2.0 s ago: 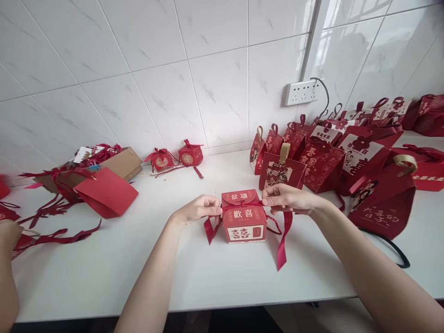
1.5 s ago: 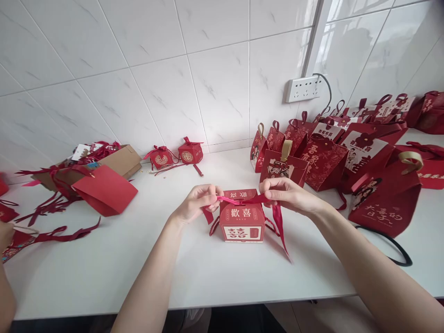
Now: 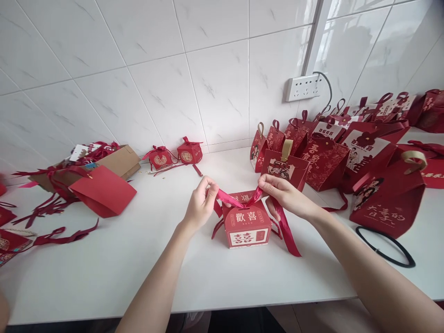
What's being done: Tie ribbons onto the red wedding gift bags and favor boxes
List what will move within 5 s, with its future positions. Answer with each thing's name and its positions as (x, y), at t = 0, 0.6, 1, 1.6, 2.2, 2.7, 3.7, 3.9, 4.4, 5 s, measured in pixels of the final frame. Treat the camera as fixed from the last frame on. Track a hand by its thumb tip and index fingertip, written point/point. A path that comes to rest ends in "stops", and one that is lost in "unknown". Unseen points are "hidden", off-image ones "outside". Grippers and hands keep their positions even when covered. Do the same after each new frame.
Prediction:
red wedding favor box: (246, 220) (247, 221) (246, 222) (247, 222) (247, 222) (243, 223) (251, 225) (252, 226) (253, 227) (258, 227)
left hand: (219, 183)/(215, 194) (224, 191)/(213, 201) (218, 193)/(204, 201) (221, 206)/(204, 210) (224, 216)/(214, 219) (225, 204)/(218, 211) (234, 204)/(226, 215) (235, 205)/(230, 215) (239, 189)/(239, 196) (244, 203)/(249, 206)
right hand: (257, 182)/(264, 191) (257, 182)/(264, 190) (260, 191)/(270, 195) (263, 195)/(277, 196) (267, 214)/(274, 218) (260, 200)/(255, 210) (245, 202)/(249, 194) (243, 203)/(243, 204) (245, 205)/(243, 209) (249, 197)/(249, 200)

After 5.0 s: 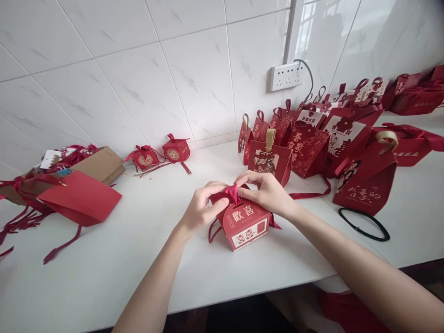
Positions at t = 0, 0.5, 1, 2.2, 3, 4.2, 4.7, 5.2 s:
red wedding favor box: (243, 220) (240, 217) (239, 219) (239, 220) (240, 219) (239, 220) (237, 214) (237, 215)
left hand: (229, 198)/(234, 200) (227, 186)/(232, 197) (226, 195)/(233, 195) (232, 200)/(231, 201) (228, 192)/(224, 200) (231, 195)/(221, 200) (227, 187)/(222, 197) (223, 191)/(216, 199)

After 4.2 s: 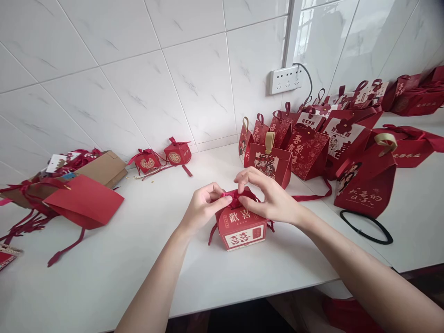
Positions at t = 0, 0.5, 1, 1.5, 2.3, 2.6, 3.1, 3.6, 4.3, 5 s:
red wedding favor box: (240, 222) (237, 216) (238, 217) (238, 216) (237, 216) (232, 210) (232, 212) (234, 211) (235, 214) (235, 218)
crimson satin ribbon: (234, 198) (230, 194) (231, 196) (231, 197) (230, 199) (235, 197) (230, 201) (231, 201) (227, 203) (234, 198)
left hand: (232, 197)/(222, 202) (228, 189)/(223, 199) (224, 193)/(217, 201) (217, 199)/(210, 207) (220, 198)/(215, 208) (221, 200)/(214, 209) (222, 199)/(216, 210) (222, 200)/(218, 213) (216, 195)/(215, 203) (235, 198)/(211, 210)
right hand: (240, 197)/(238, 196) (236, 194)/(237, 199) (239, 192)/(241, 199) (246, 188)/(248, 198) (235, 194)/(246, 192) (217, 221)/(210, 216) (220, 219)/(215, 227) (219, 215)/(217, 222) (227, 232)/(222, 239) (243, 192)/(245, 199)

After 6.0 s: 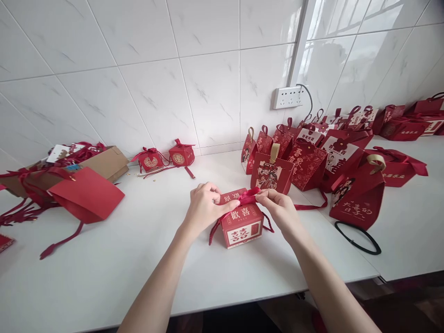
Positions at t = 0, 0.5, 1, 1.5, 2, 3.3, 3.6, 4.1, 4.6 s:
left hand: (237, 200)/(212, 211) (231, 194)/(218, 208) (227, 194)/(219, 205) (233, 199)/(214, 207) (235, 203)/(214, 208) (238, 197)/(235, 204) (238, 197)/(235, 204) (234, 194)/(228, 200) (225, 195)/(218, 202)
right hand: (255, 195)/(259, 203) (249, 187)/(247, 193) (223, 222)/(227, 215) (221, 223)/(222, 223) (225, 229)/(221, 239) (260, 229)/(252, 233) (257, 228)/(259, 232) (233, 195)/(251, 198) (240, 194)/(248, 204)

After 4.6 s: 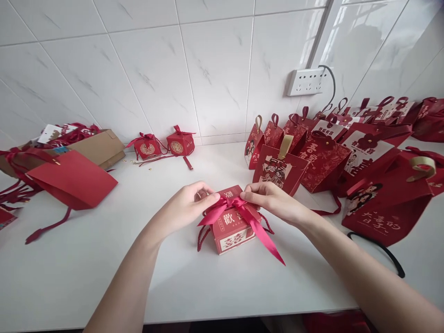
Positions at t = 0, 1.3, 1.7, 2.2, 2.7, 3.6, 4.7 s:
crimson satin ribbon: (232, 203) (223, 205) (221, 205) (223, 207) (236, 202) (233, 204) (224, 205)
left hand: (220, 193)/(212, 200) (219, 212)/(208, 224) (216, 216)/(211, 234) (215, 255)/(208, 276) (232, 204)/(227, 203) (230, 201)/(225, 207) (215, 194)/(210, 205)
right hand: (238, 194)/(247, 205) (232, 207)/(225, 201) (230, 203)/(226, 203) (230, 203)/(226, 203) (243, 206)/(242, 203) (266, 241)/(280, 241) (234, 200)/(234, 200)

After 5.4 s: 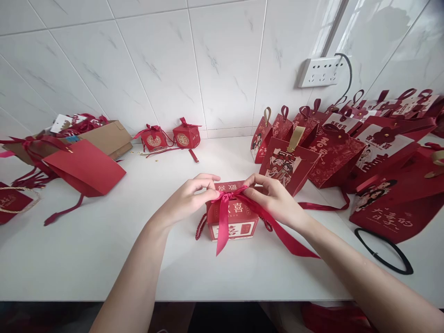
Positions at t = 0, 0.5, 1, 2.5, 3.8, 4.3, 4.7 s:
red wedding favor box: (233, 212) (232, 211) (235, 195) (239, 193) (240, 195) stops
crimson satin ribbon: (230, 196) (232, 197) (237, 188) (241, 189) (234, 193) (242, 193) (247, 194)
left hand: (219, 191)/(210, 204) (223, 191)/(218, 207) (227, 184)/(218, 195) (226, 187)/(217, 197) (232, 188)/(222, 197) (241, 189)/(227, 190) (243, 195)/(225, 188)
right hand: (242, 186)/(245, 194) (246, 188)/(253, 193) (247, 179)/(254, 190) (250, 176)/(256, 180) (244, 194)/(239, 198) (254, 203)/(252, 209) (253, 192)/(263, 199)

